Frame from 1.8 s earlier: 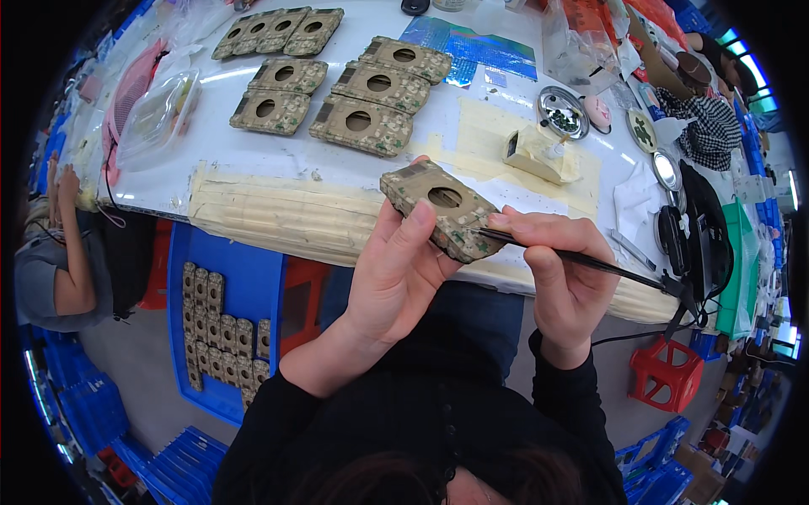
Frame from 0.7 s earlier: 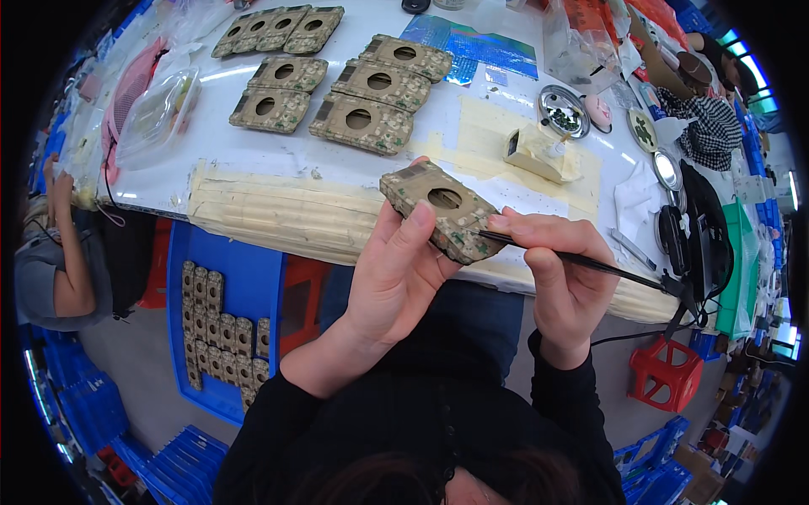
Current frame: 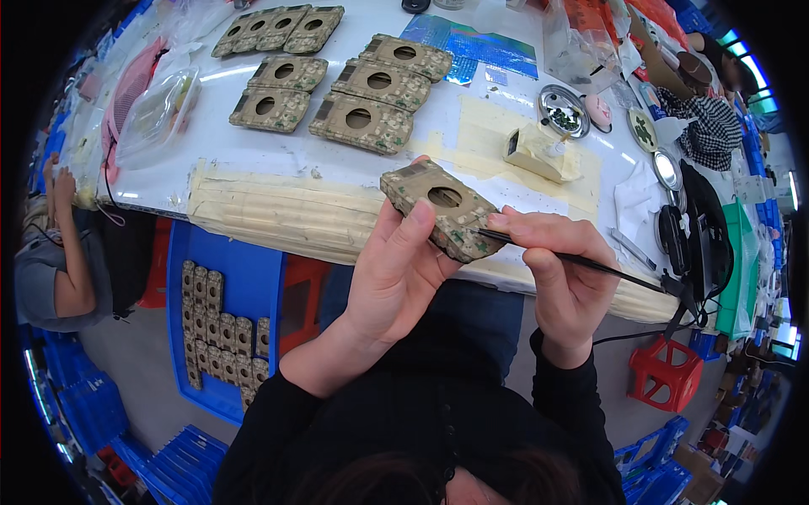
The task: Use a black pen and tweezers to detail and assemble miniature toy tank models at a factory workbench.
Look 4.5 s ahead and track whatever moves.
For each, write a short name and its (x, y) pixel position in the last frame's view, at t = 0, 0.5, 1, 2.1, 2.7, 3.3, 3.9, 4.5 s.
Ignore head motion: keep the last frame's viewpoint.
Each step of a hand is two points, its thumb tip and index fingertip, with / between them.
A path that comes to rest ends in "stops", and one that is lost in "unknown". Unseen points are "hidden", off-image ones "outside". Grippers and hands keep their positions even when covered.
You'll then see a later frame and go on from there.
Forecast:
camouflage toy tank hull: (444, 210) (444, 208) (446, 207) (474, 219) (491, 232) (496, 237) (485, 235) (440, 226)
black tweezers: (572, 256) (573, 255) (574, 255) (586, 173) (613, 244) (595, 246) (632, 225) (612, 214)
thin wooden glue applicator stick: hidden hidden hidden (560, 141) (562, 224) (537, 231) (587, 187) hidden

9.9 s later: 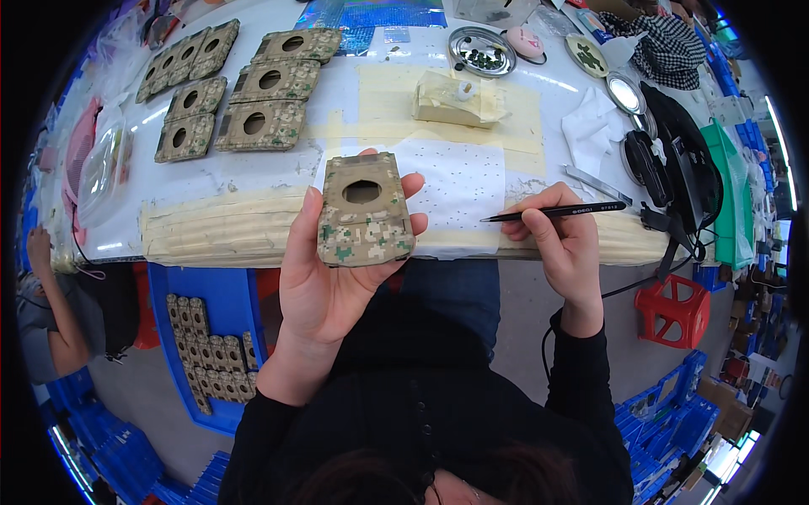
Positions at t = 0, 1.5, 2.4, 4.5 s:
camouflage toy tank hull: (365, 210) (416, 212) stops
left hand: (302, 187)/(373, 153) (347, 188)/(420, 181) stops

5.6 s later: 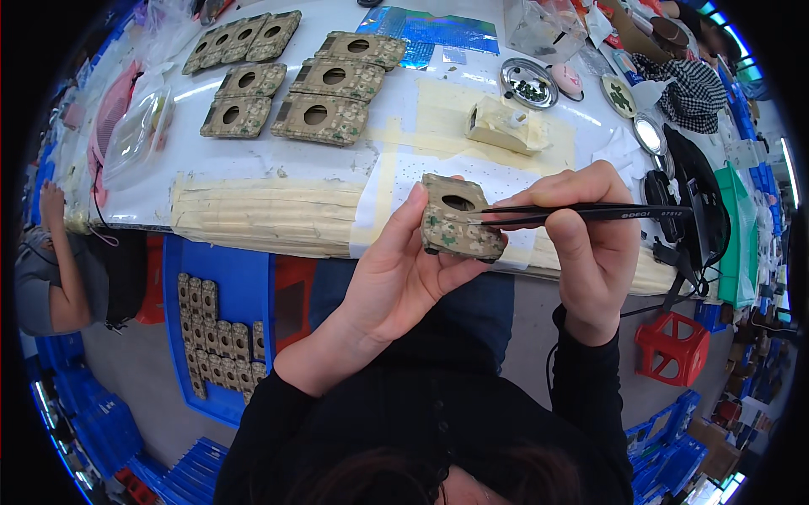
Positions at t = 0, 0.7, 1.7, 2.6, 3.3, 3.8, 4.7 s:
camouflage toy tank hull: (461, 218) hidden (456, 199) (444, 199) (421, 199) (426, 198) (428, 198)
black tweezers: (579, 213) (566, 145) (569, 189) (609, 155) (568, 148) (576, 241) (569, 231)
thin wooden glue applicator stick: hidden (528, 116) (508, 187) (555, 126) hidden hidden hidden
right hand: (547, 215)/(540, 191) (534, 120)/(541, 104) (525, 178)/(523, 171) (576, 120)/(575, 121) (545, 123)/(553, 102) (546, 238)/(541, 221) (539, 230)/(537, 229)

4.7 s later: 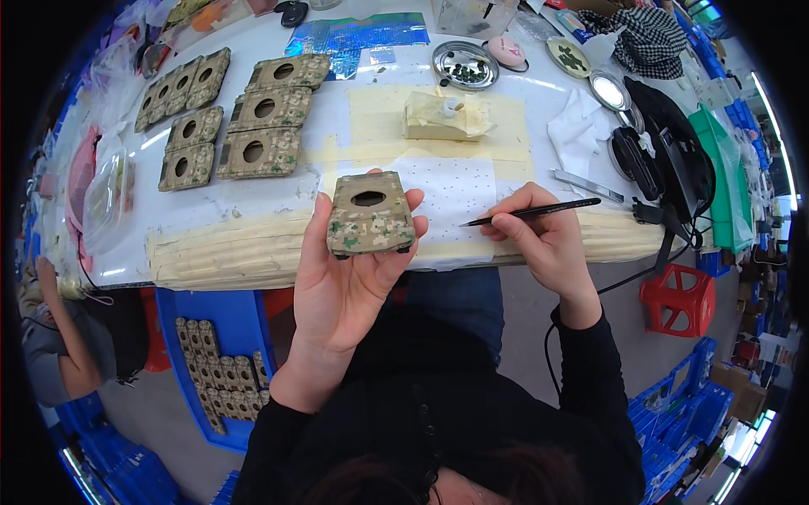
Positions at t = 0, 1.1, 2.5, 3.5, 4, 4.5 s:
camouflage toy tank hull: (370, 212) (373, 214) (394, 222) stops
black tweezers: (532, 212) (532, 212) (519, 191) stops
left hand: (309, 199)/(381, 172) (314, 198)/(380, 171) (336, 205)/(394, 190) (323, 207)/(392, 183) stops
right hand: (499, 218)/(497, 217) (500, 217)/(498, 216) (449, 212)/(448, 207) (446, 221)/(445, 214) stops

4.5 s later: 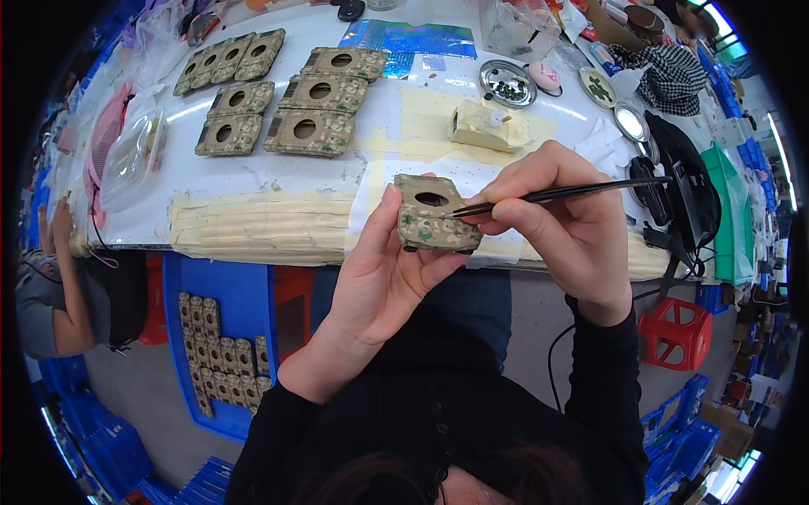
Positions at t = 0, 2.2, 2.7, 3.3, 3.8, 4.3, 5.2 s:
camouflage toy tank hull: (435, 213) (401, 215) (394, 216) (388, 211) (424, 194) (425, 195) (441, 203)
black tweezers: (559, 193) hidden hidden (635, 222) (566, 169) (534, 141) (568, 195)
thin wooden glue applicator stick: hidden hidden hidden hidden hidden (494, 120) (504, 192)
left hand: (374, 190)/(436, 179) (346, 189)/(413, 167) (339, 191)/(406, 168) (340, 189)/(401, 166) (375, 175)/(429, 163) (374, 174)/(435, 164) (384, 180)/(448, 172)

